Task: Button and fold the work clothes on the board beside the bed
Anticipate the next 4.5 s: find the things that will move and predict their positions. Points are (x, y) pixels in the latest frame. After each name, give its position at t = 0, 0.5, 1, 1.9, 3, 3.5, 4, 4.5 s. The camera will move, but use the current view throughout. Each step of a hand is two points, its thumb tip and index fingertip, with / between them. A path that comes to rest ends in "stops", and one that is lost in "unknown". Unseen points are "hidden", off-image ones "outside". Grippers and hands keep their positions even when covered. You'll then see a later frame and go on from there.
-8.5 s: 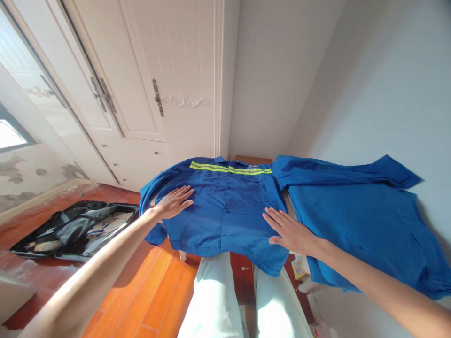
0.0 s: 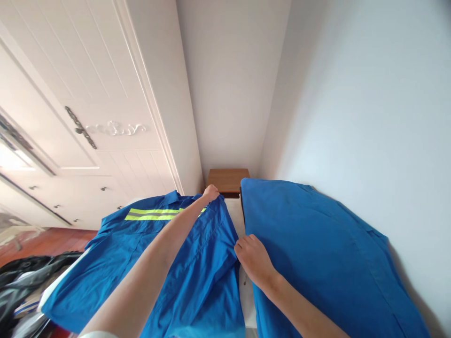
blue work jacket with yellow reflective stripes: (168, 263) (167, 261) (161, 265) (153, 277) (150, 288) (139, 280) stops
right hand: (241, 248)/(238, 253) (235, 240)/(233, 235) (243, 255)/(238, 245) (219, 307)/(219, 282) (241, 243)/(233, 236) (191, 273)/(199, 243) (222, 254)/(235, 236) (183, 323)/(194, 274)

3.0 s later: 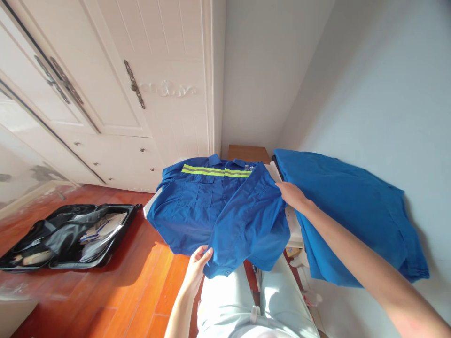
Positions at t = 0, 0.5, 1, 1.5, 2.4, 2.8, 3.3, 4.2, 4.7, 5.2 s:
blue work jacket with yellow reflective stripes: (220, 210) (219, 200) (219, 200) (219, 200) (221, 210) (217, 209) (204, 206) (225, 206) (227, 213) (226, 204)
left hand: (213, 248)/(214, 250) (237, 208)/(238, 197) (260, 196)/(257, 185) (258, 193)/(257, 185) (153, 200)/(154, 203) (145, 203)/(142, 205) (98, 180)/(95, 185) (185, 213)/(196, 216) (164, 198)/(158, 194) (158, 198)/(162, 202)
right hand: (283, 189)/(274, 186) (248, 205)/(249, 188) (265, 198)/(273, 188) (250, 228)/(251, 205) (184, 178)/(181, 172) (160, 182)/(158, 172) (172, 159)/(170, 159) (251, 209)/(249, 200) (241, 187)/(238, 185) (189, 163)/(180, 160)

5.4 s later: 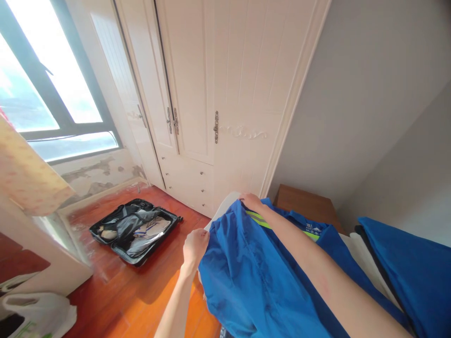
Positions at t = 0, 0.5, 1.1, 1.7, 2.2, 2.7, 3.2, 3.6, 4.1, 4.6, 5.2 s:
blue work jacket with yellow reflective stripes: (282, 272) (281, 270) (281, 271) (281, 271) (279, 269) (276, 267) (274, 268) (275, 269) (276, 279) (271, 275) (285, 277)
left hand: (207, 234)/(209, 238) (210, 227)/(212, 231) (209, 226)/(210, 229) (214, 221)/(206, 219) (212, 222)/(207, 221) (206, 222)/(206, 221) (206, 223)/(208, 221) (205, 223)/(208, 221) (209, 221)/(207, 217) (267, 271)/(259, 248) (287, 253)/(275, 234)
right hand: (241, 201)/(238, 202) (242, 199)/(236, 197) (240, 203)/(234, 204) (240, 200)/(236, 198) (240, 197)/(240, 199) (242, 198)/(239, 194) (251, 205)/(251, 198) (250, 205)/(251, 199) (267, 224)/(267, 209) (331, 247)/(333, 245) (335, 229)/(337, 222)

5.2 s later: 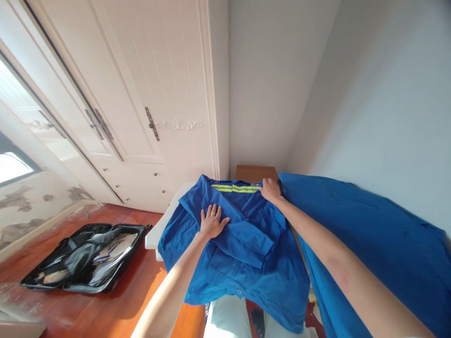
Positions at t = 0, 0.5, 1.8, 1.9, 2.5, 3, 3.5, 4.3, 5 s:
left hand: (228, 219)/(221, 208) (199, 237)/(197, 231) (188, 237)/(190, 240) (186, 229)/(184, 229) (187, 210)/(183, 216) (179, 212)/(175, 216) (192, 211)/(188, 202) stops
right hand: (260, 189)/(262, 183) (251, 246)/(253, 231) (245, 280)/(244, 270) (246, 280)/(246, 269) (246, 293)/(247, 288) (249, 307)/(261, 323) (185, 208)/(182, 202) (192, 189)/(195, 184) (198, 230)/(194, 215)

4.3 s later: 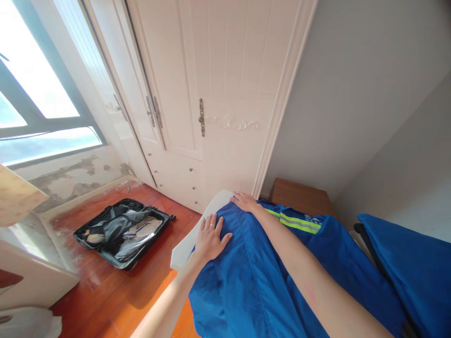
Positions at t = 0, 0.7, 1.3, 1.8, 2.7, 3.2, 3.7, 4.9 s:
blue work jacket with yellow reflective stripes: (275, 277) (275, 277) (275, 277) (275, 277) (261, 307) (269, 315) (263, 315) (268, 327)
left hand: (230, 234)/(223, 217) (231, 232)/(222, 216) (220, 229)/(217, 220) (213, 331)/(213, 333) outside outside outside outside
right hand: (231, 198)/(233, 192) (239, 268)/(234, 241) outside outside unknown

